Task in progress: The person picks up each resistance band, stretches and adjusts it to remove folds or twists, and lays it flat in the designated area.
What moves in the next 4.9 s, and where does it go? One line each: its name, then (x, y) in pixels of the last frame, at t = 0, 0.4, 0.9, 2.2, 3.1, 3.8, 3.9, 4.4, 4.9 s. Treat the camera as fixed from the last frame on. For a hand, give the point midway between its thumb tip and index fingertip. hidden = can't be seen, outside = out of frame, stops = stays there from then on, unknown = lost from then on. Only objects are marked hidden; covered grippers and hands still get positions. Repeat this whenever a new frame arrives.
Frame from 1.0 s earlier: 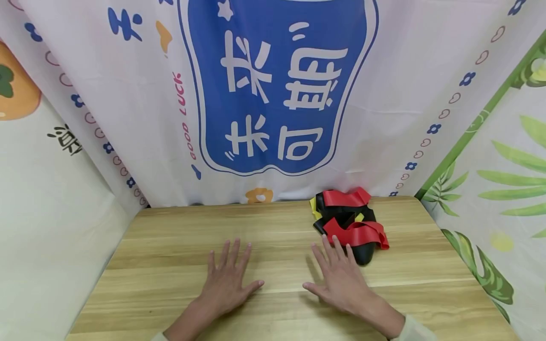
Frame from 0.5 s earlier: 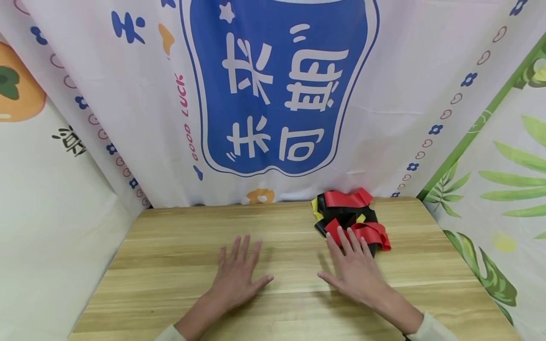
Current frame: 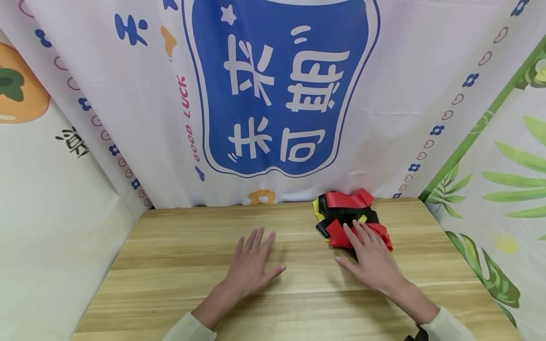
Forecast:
right hand: (332, 241) (348, 233) (365, 230) (375, 235) (373, 239) (377, 238) stops

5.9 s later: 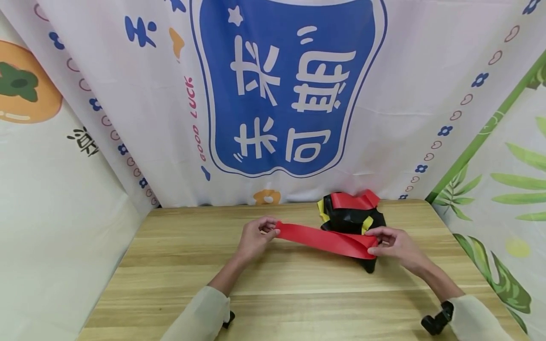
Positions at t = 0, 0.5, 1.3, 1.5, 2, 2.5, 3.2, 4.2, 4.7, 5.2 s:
red resistance band: (328, 241) (320, 241) (308, 248) (307, 248) (303, 247) (299, 245) (298, 246) (291, 242) (290, 242) (289, 236)
left hand: (273, 227) (267, 229) (260, 230) (258, 230) (254, 230) (251, 231) (247, 233) (240, 233) (236, 234) (233, 236)
right hand: (358, 241) (351, 242) (344, 244) (342, 246) (341, 240) (339, 234) (335, 232) (329, 241) (329, 238) (333, 231)

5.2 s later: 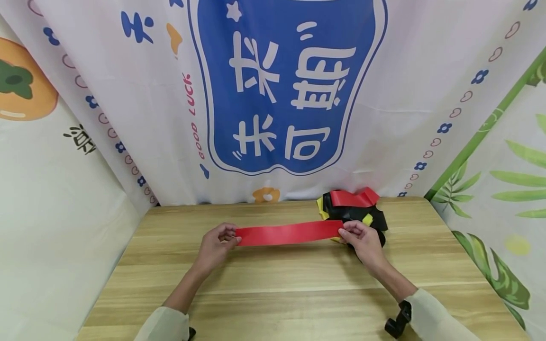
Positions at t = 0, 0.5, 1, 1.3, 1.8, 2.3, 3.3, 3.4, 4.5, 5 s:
red resistance band: (288, 234) (285, 239) (280, 241) (274, 241) (266, 243) (254, 250) (235, 259) (234, 259) (223, 269) (221, 270)
left hand: (232, 235) (231, 240) (227, 252) (224, 256) (218, 264) (215, 276) (200, 300) (198, 301) (197, 310) (198, 314)
right hand: (333, 229) (327, 224) (317, 223) (310, 219) (297, 215) (282, 213) (251, 216) (248, 217) (234, 222) (229, 224)

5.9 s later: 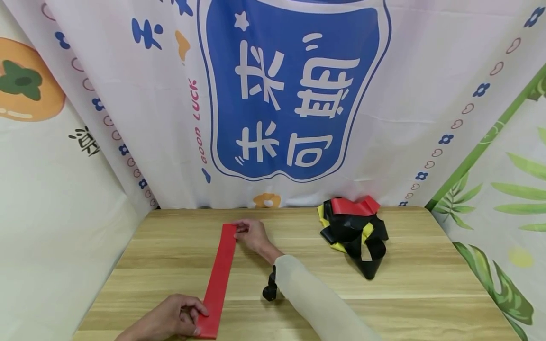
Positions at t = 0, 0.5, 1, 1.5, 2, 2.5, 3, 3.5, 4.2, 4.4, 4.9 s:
left hand: (198, 322) (199, 323) (204, 306) (216, 284) (230, 274) (247, 262) (271, 248) (293, 240) (320, 230) (328, 231) (337, 235)
right hand: (226, 230) (228, 229) (232, 226) (243, 225) (263, 227) (287, 226) (316, 226) (341, 224) (353, 229) (354, 230) (353, 234)

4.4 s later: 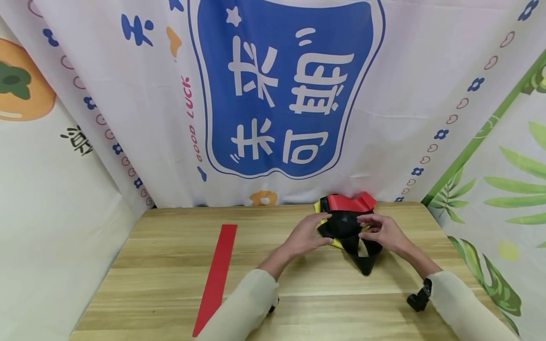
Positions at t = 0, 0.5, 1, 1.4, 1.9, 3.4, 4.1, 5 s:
black resistance band: (343, 224) (343, 224) (346, 230) (342, 234) (339, 234) (340, 238) (334, 245) (334, 237)
left hand: (324, 228) (334, 232) (334, 234) (333, 238) (330, 237) (326, 240) (321, 244) (319, 243)
right hand: (350, 227) (349, 231) (347, 236) (342, 231) (339, 228) (341, 223) (338, 223) (343, 207)

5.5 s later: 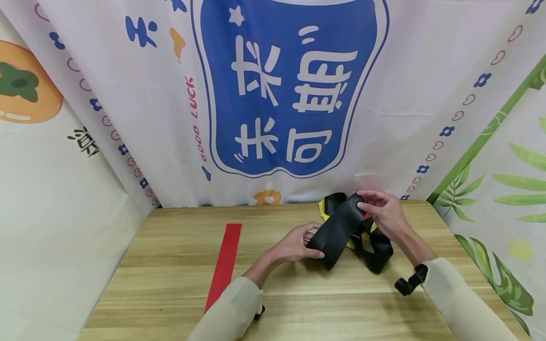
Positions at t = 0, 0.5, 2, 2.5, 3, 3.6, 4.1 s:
black resistance band: (335, 233) (328, 236) (327, 241) (323, 241) (318, 241) (311, 246) (301, 249)
left hand: (318, 241) (311, 245) (290, 259) (286, 258) (278, 261) (273, 273) (268, 283)
right hand: (350, 199) (354, 194) (352, 204) (350, 207) (348, 207) (336, 207) (324, 208)

